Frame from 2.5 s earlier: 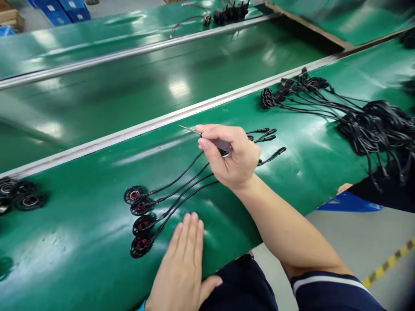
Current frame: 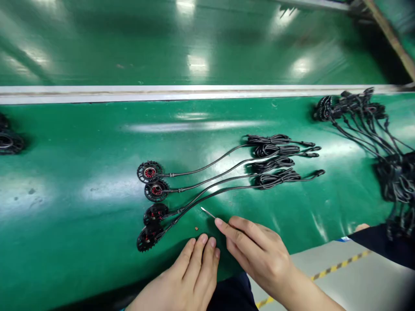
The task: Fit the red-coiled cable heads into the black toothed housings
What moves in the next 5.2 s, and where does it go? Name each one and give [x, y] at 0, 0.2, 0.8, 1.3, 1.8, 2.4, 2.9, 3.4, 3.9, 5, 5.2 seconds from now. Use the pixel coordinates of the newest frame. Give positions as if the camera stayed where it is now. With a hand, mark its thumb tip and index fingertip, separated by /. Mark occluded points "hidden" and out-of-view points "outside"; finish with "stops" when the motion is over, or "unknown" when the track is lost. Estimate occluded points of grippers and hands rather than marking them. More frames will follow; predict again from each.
clear-handled screwdriver: [220, 222] [222, 229] [219, 227] [219, 229] [215, 223] [246, 215] [244, 223] [276, 163] hidden [314, 165] [227, 143]
black cable with round toothed head: [150, 172] [150, 172] [150, 172] [150, 172] [150, 172] [150, 172] [141, 153] [140, 152] [172, 119] [246, 97] [246, 97]
left hand: [212, 285]/[218, 252] [210, 282]/[218, 254] [207, 282]/[215, 254] [210, 282]/[216, 253] [213, 284]/[217, 255] [195, 249]/[189, 194] [176, 207]/[166, 163] [178, 216]/[163, 161] [192, 194]/[193, 136] [166, 194]/[169, 163] [154, 207]/[150, 180]
right hand: [234, 237]/[220, 225] [235, 243]/[220, 229] [231, 246]/[219, 232] [228, 244]/[216, 231] [225, 238]/[215, 226] [250, 225]/[237, 213] [249, 224]/[261, 211] [252, 162]/[265, 156] unknown

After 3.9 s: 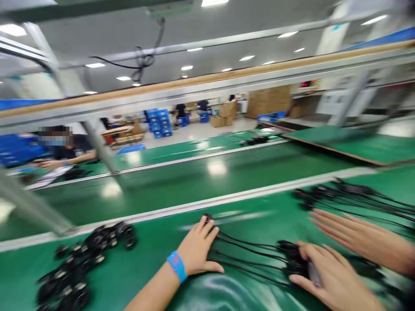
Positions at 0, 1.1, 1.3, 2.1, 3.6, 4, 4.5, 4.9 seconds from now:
clear-handled screwdriver: hidden [306, 244] [245, 233] [231, 301] [228, 307] [227, 304] [233, 298] [231, 301]
black cable with round toothed head: outside outside outside [197, 281] [200, 292] [201, 286] stops
black cable with round toothed head: [207, 219] [246, 201] stops
left hand: [227, 276]/[219, 229] [209, 276]/[208, 246] [202, 292]/[199, 261] [200, 291]/[194, 267] [199, 290]/[208, 279] [199, 285]/[206, 275] [201, 277]/[206, 269] [202, 277]/[206, 271]

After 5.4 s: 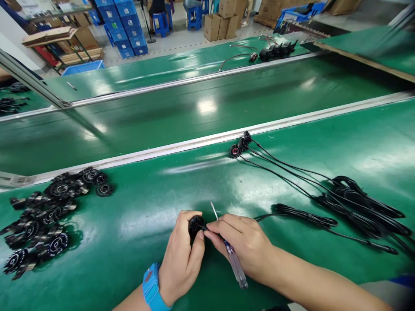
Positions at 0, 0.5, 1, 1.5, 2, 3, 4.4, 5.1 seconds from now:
clear-handled screwdriver: [231, 252] [232, 251] [229, 256] [229, 246] [228, 248] [228, 242] [242, 241] [234, 236]
black cable with round toothed head: [196, 227] [194, 227] [193, 228] [190, 230] [189, 226] [197, 220] [210, 229] [208, 225]
left hand: [197, 229]/[202, 217] [197, 229]/[200, 217] [196, 230]/[199, 218] [194, 230]/[198, 223] [196, 228]/[199, 224] [199, 232]/[192, 211] [206, 237]/[211, 213] [207, 232]/[208, 211]
right hand: [210, 230]/[209, 232] [210, 232]/[209, 230] [209, 236]/[207, 231] [201, 235]/[204, 233] [202, 233]/[204, 233] [211, 227]/[205, 220] [225, 227]/[208, 228] [218, 223]/[206, 224]

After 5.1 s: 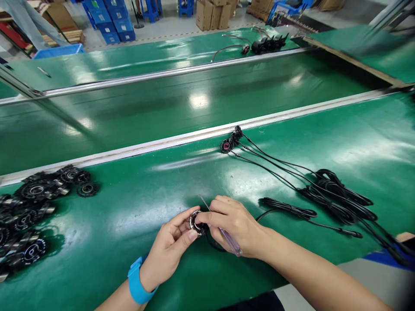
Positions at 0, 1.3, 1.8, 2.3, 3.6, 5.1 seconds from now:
clear-handled screwdriver: [224, 232] [221, 236] [234, 225] [232, 224] [251, 155] [230, 243]
black cable with round toothed head: [198, 222] [193, 218] [191, 216] [190, 216] [176, 184] [176, 184]
black cable with round toothed head: [226, 146] [226, 146] [226, 146] [226, 146] [226, 146] [178, 220]
left hand: [198, 230]/[199, 207] [196, 228]/[191, 207] [191, 224]/[187, 204] [189, 224]/[186, 203] [184, 214]/[177, 198] [165, 229]/[173, 202]
right hand: [208, 220]/[196, 222] [208, 224]/[194, 215] [215, 211]/[200, 203] [207, 218]/[207, 213] [233, 160]/[238, 152] [207, 227]/[198, 224]

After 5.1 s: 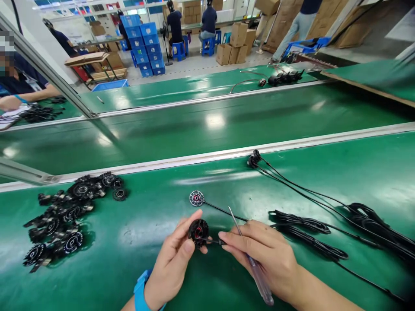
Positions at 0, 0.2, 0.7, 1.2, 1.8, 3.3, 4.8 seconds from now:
clear-handled screwdriver: [252, 261] [250, 261] [244, 261] [241, 256] [238, 262] [239, 270] [236, 250]
black cable with round toothed head: [199, 232] [200, 236] [204, 242] [203, 237] [200, 239] stops
left hand: [188, 237]/[195, 214] [189, 235]/[199, 220] [194, 232]/[209, 227] [204, 242]/[206, 218] [199, 240]/[204, 230] [200, 238]/[206, 235] [203, 238]/[204, 234]
right hand: [228, 242]/[221, 236] [229, 242]/[220, 238] [230, 240]/[217, 237] [224, 236]/[217, 232] [220, 241]/[214, 237] [218, 247]/[216, 250] [210, 242]/[212, 244]

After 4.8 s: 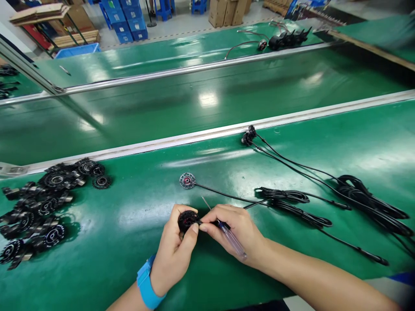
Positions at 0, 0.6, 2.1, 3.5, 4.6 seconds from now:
clear-handled screwdriver: [227, 232] [232, 231] [231, 234] [233, 234] [243, 235]
black cable with round toothed head: [188, 221] [192, 215] [202, 217] [205, 221] [206, 221]
left hand: [193, 222]/[195, 217] [198, 225]/[188, 204] [207, 230]/[204, 205] stops
right hand: [201, 225]/[203, 227] [205, 222]/[206, 222] [218, 223]/[203, 217] [220, 223]/[203, 218] [226, 220]/[210, 221]

